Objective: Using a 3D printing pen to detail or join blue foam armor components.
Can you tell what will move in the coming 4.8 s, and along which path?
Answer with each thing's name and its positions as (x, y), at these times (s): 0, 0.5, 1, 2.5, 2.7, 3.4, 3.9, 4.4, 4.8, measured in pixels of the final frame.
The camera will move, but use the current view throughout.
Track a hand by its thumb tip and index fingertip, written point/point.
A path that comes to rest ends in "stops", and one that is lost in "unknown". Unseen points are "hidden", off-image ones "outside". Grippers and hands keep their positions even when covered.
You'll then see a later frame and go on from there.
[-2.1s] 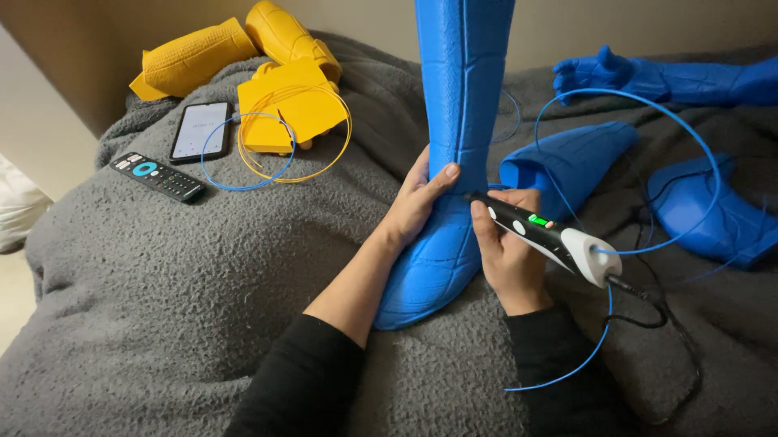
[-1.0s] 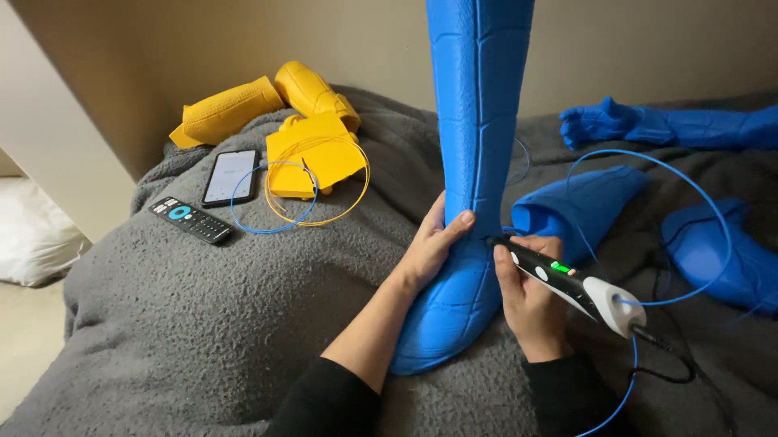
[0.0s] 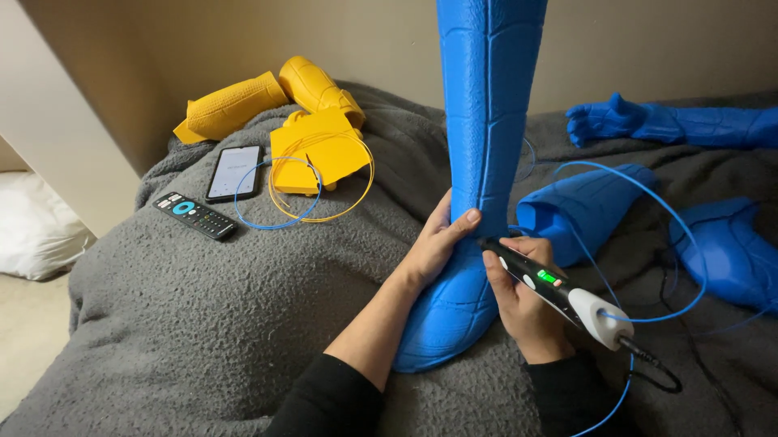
blue armor boot with shin: (479, 188) (482, 185) (464, 175) (451, 171) stops
black and white 3D pen: (558, 290) (562, 285) (569, 247) (560, 214) (559, 216) (552, 220) stops
left hand: (474, 213)/(479, 184) (477, 210)/(479, 191) (460, 193)/(464, 170) (449, 184)/(449, 160) stops
right hand: (487, 255)/(509, 243) (494, 252)/(513, 240) (498, 226)/(512, 218) (501, 201)/(506, 206) (498, 203)/(504, 206) (492, 207)/(497, 207) (486, 213)/(493, 208) stops

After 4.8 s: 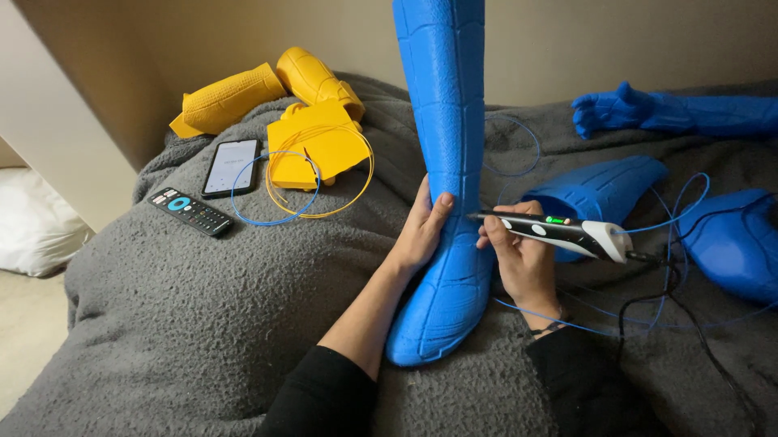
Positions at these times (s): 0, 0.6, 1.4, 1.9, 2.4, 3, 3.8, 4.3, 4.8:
left hand: (448, 195)/(449, 167) (448, 194)/(449, 165) (448, 195)/(450, 165) (447, 195)/(447, 166) (449, 194)/(447, 165) (450, 196)/(448, 164) (451, 196)/(448, 165) (450, 196)/(449, 165) (470, 217)/(439, 167)
right hand: (489, 220)/(497, 215) (501, 213)/(505, 214) (502, 212)/(507, 216) (498, 216)/(503, 216) (492, 219)/(498, 217) (492, 220)/(501, 217) (500, 216)/(506, 218) (507, 212)/(509, 214) (507, 212)/(509, 215)

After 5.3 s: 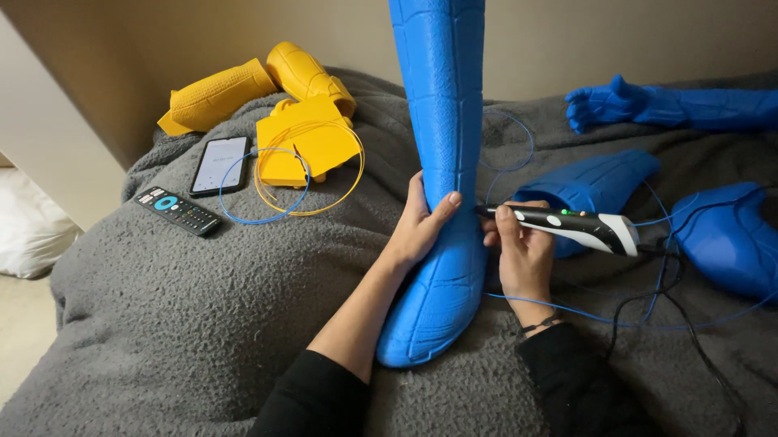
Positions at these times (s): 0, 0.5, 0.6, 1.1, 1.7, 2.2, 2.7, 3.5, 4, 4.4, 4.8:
black and white 3D pen: (562, 225) (560, 227) (559, 227) (563, 224) (564, 223) (605, 230) (587, 230) (575, 230) (573, 226) (574, 221) (576, 219)
left hand: (456, 196)/(437, 168) (456, 196)/(439, 169) (457, 196)/(440, 169) (455, 196)/(438, 170) (460, 199)/(438, 167) (473, 212)/(458, 155) (465, 198)/(446, 173) stops
right hand: (504, 208)/(505, 211) (499, 213)/(503, 215) (498, 213)/(501, 215) (504, 207)/(504, 209) (511, 205)/(508, 210) (549, 204)/(541, 206) (523, 210)/(523, 214) (513, 215)/(515, 214) (509, 212)/(515, 213) (512, 206)/(515, 209) (514, 205)/(518, 209)

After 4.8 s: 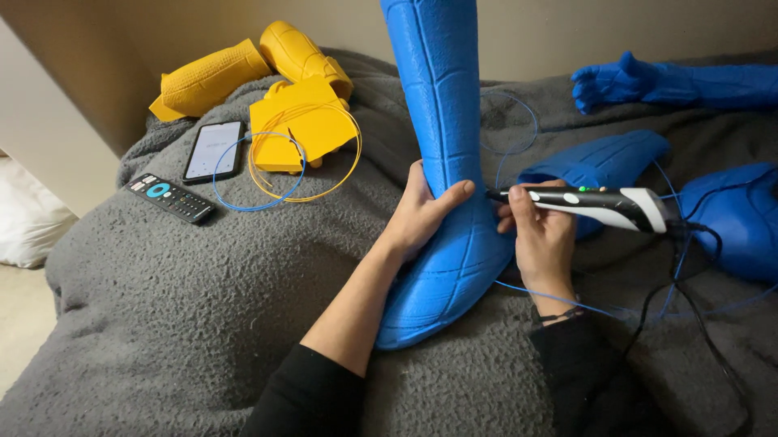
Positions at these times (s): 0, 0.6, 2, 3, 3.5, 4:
blue armor boot with shin: (451, 165) (451, 165) (451, 166) (457, 166) (494, 135) (618, 130)
black and white 3D pen: (580, 203) (581, 204) (583, 204) (583, 201) (633, 215) (668, 226)
left hand: (468, 186)/(443, 161) (469, 186)/(443, 162) (478, 200)/(432, 161) (490, 201)/(439, 158) (503, 182)/(498, 127) (670, 174)/(631, 101)
right hand: (515, 189)/(520, 193) (518, 188)/(521, 195) (518, 192)/(522, 197) (526, 186)/(527, 194) (602, 187)/(576, 188) (598, 192)/(577, 184)

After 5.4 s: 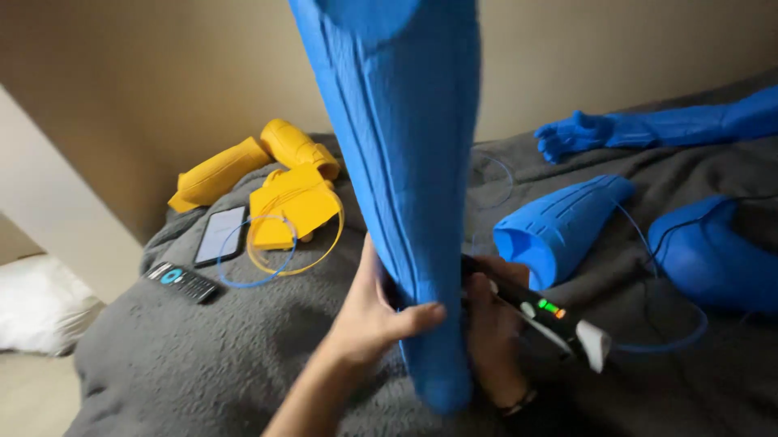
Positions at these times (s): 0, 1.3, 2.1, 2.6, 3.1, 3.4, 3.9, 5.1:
blue armor boot with shin: (419, 212) (325, 200) (351, 208) (354, 209) (351, 217) (350, 218) (355, 217) (356, 219)
black and white 3D pen: (541, 313) (573, 291) (494, 242) (491, 247) (488, 248) stops
left hand: (440, 311)/(404, 212) (272, 191)/(296, 150) (375, 235)/(379, 206) (376, 237)/(374, 203) (373, 248)/(387, 210) (371, 250)/(392, 213) stops
right hand: (480, 278)/(487, 266) (532, 260)/(527, 253) (444, 232)/(449, 232) (437, 242)/(445, 237) (433, 245)/(444, 239) (432, 246)/(443, 240) stops

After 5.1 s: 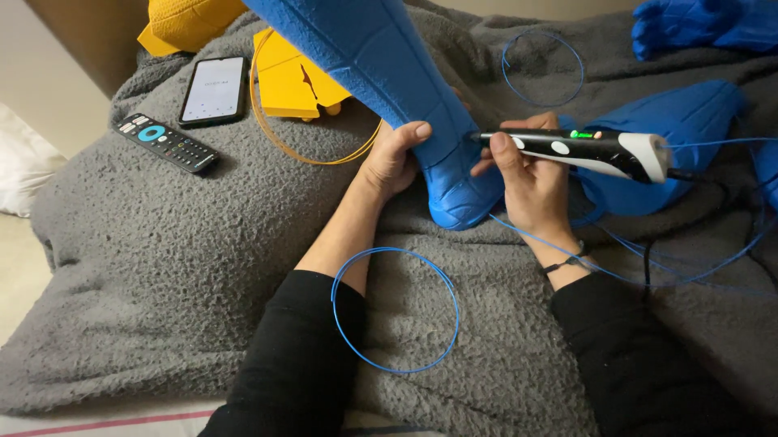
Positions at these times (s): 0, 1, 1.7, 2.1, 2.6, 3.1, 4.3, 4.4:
black and white 3D pen: (573, 147) (579, 140) (576, 136) (572, 141) (564, 149) (569, 146) (578, 131) (578, 131)
right hand: (498, 138)/(508, 131) (506, 128)/(514, 125) (507, 123)/(513, 123) (500, 131)/(509, 130) (491, 142)/(500, 136) (495, 137)/(505, 135) (510, 121)/(509, 120) (508, 121)/(510, 120)

